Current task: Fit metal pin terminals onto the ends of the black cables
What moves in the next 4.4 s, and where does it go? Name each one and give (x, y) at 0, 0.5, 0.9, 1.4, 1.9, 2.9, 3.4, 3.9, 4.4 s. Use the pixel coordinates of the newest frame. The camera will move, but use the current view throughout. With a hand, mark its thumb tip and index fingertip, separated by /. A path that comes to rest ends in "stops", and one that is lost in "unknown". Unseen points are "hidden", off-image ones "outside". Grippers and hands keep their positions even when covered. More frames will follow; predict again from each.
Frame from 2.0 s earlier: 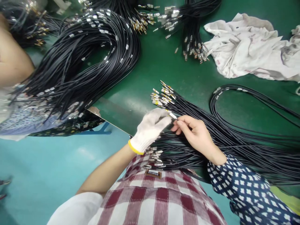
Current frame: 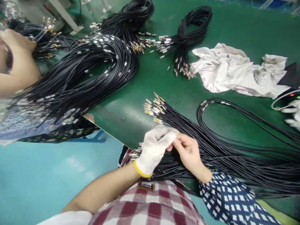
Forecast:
black cable with metal plug: (177, 136) (177, 134) (165, 136) (163, 136) (164, 137) hidden hidden hidden hidden
black cable with metal plug: hidden hidden hidden hidden hidden hidden (164, 124) (160, 134) (161, 143)
left hand: (174, 133)/(176, 139) (175, 133)/(178, 137) (162, 131)/(163, 132) (164, 129)/(167, 133) (165, 131)/(168, 134) (157, 153)/(162, 155) (159, 155)/(161, 153) (145, 130)/(149, 134) (147, 139)/(149, 146)
right hand: (172, 137)/(168, 148) (172, 136)/(171, 147) (166, 140)/(162, 143) (165, 136)/(165, 144) (165, 136)/(167, 145) (167, 127)/(167, 125) (170, 127)/(171, 127) (168, 139)/(165, 140) (165, 145)/(162, 143)

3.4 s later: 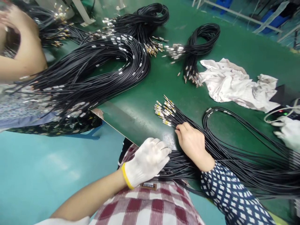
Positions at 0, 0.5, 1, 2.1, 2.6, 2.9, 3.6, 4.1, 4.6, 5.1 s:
black cable with metal plug: (172, 126) (171, 135) (172, 144) (169, 151) (169, 151) (169, 150) (165, 142) stops
left hand: (168, 155)/(169, 154) (157, 130)/(160, 134) (160, 139)/(162, 145) (167, 151)/(164, 149) (167, 153)/(162, 159) (163, 147)/(154, 156) (158, 137)/(159, 144) (158, 139)/(160, 145) (158, 139)/(158, 145) (161, 137)/(159, 146)
right hand: (178, 129)/(178, 130) (178, 141)/(175, 142) (175, 146)/(173, 144) (170, 152)/(168, 152) (173, 155)/(169, 152) (172, 150)/(169, 151) (165, 143)/(166, 151) (164, 142)/(165, 149) (164, 142)/(164, 149) (165, 142)/(164, 147)

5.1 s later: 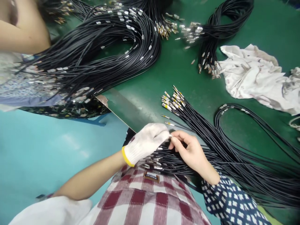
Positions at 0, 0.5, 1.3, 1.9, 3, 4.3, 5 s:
black cable with metal plug: (171, 136) (171, 137) (165, 137) (164, 136) (164, 135) (169, 148) hidden
left hand: (167, 131)/(164, 140) (168, 130)/(166, 139) (171, 96)/(191, 112) (170, 96)/(187, 109) (173, 99)/(188, 109) (183, 110)/(201, 124) (168, 143)/(167, 145)
right hand: (171, 137)/(169, 142) (172, 137)/(173, 145) (166, 137)/(168, 145) (164, 135)/(167, 144) (161, 133)/(166, 142) (170, 149)/(172, 162) (182, 123)/(182, 123)

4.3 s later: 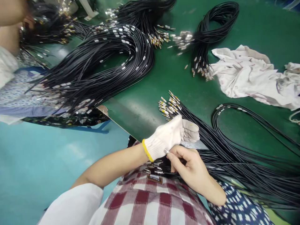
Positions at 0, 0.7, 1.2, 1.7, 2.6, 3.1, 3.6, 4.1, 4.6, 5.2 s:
black cable with metal plug: hidden (175, 122) (174, 139) (168, 138) (168, 136) (169, 135) (170, 135) (168, 137) hidden hidden
black cable with metal plug: hidden hidden hidden hidden hidden hidden hidden hidden (173, 123) (166, 129)
left hand: (178, 115)/(196, 127) (167, 147)/(167, 149) (165, 140)/(167, 142) (164, 133)/(162, 141) (163, 131)/(163, 139) (165, 132)/(166, 140) (166, 133)/(166, 139) (163, 131)/(165, 138) (166, 138)/(165, 142) (152, 126)/(154, 134)
right hand: (168, 153)/(172, 167) (179, 127)/(180, 127) (178, 138)/(177, 139) (170, 138)/(169, 146) (169, 136)/(167, 144) (171, 135)/(169, 146) (171, 135)/(173, 146) (169, 138)/(166, 145) (179, 125)/(180, 127) (171, 131)/(173, 131)

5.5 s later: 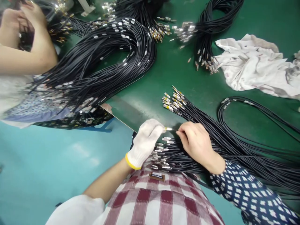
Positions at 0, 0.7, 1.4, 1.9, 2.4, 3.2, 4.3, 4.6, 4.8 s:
black cable with metal plug: (173, 130) (165, 134) (171, 129) (172, 129) (173, 130) (172, 130) (166, 134) stops
left hand: (160, 127)/(163, 133) (162, 131)/(162, 138) (165, 123)/(167, 133) (168, 125)/(169, 134) (170, 125)/(170, 134) (173, 127)/(167, 135) (174, 100)/(183, 112) (173, 95)/(186, 113) (171, 93)/(185, 111)
right hand: (179, 131)/(180, 134) (166, 135)/(168, 144) (171, 130)/(168, 138) (171, 128)/(171, 138) (172, 130)/(173, 140) (171, 131)/(172, 141) (166, 135)/(167, 144) (165, 134)/(165, 142) (164, 134)/(165, 142)

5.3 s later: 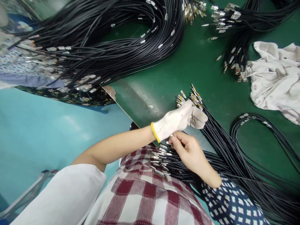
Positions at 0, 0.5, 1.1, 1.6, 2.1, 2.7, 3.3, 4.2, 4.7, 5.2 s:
black cable with metal plug: (172, 136) (172, 136) (179, 144) hidden hidden hidden hidden hidden hidden hidden
black cable with metal plug: hidden hidden hidden (200, 132) (188, 147) (175, 139) (174, 140) (173, 141) (173, 141) hidden
left hand: (190, 93)/(204, 118) (192, 98)/(203, 118) (176, 108)/(183, 116) (178, 148)/(179, 149) (168, 133)/(170, 143) (171, 132)/(170, 141) (171, 132)/(168, 141) (173, 133)/(168, 142) (173, 133)/(167, 142) (176, 135)/(174, 137)
right hand: (172, 137)/(170, 146) (171, 137)/(170, 146) (182, 149)/(176, 142) (205, 135)/(205, 136) (194, 151)/(195, 154) (175, 141)/(174, 147) (174, 141)/(175, 149) (173, 140)/(175, 149) (173, 139)/(175, 149) (197, 133)/(199, 136)

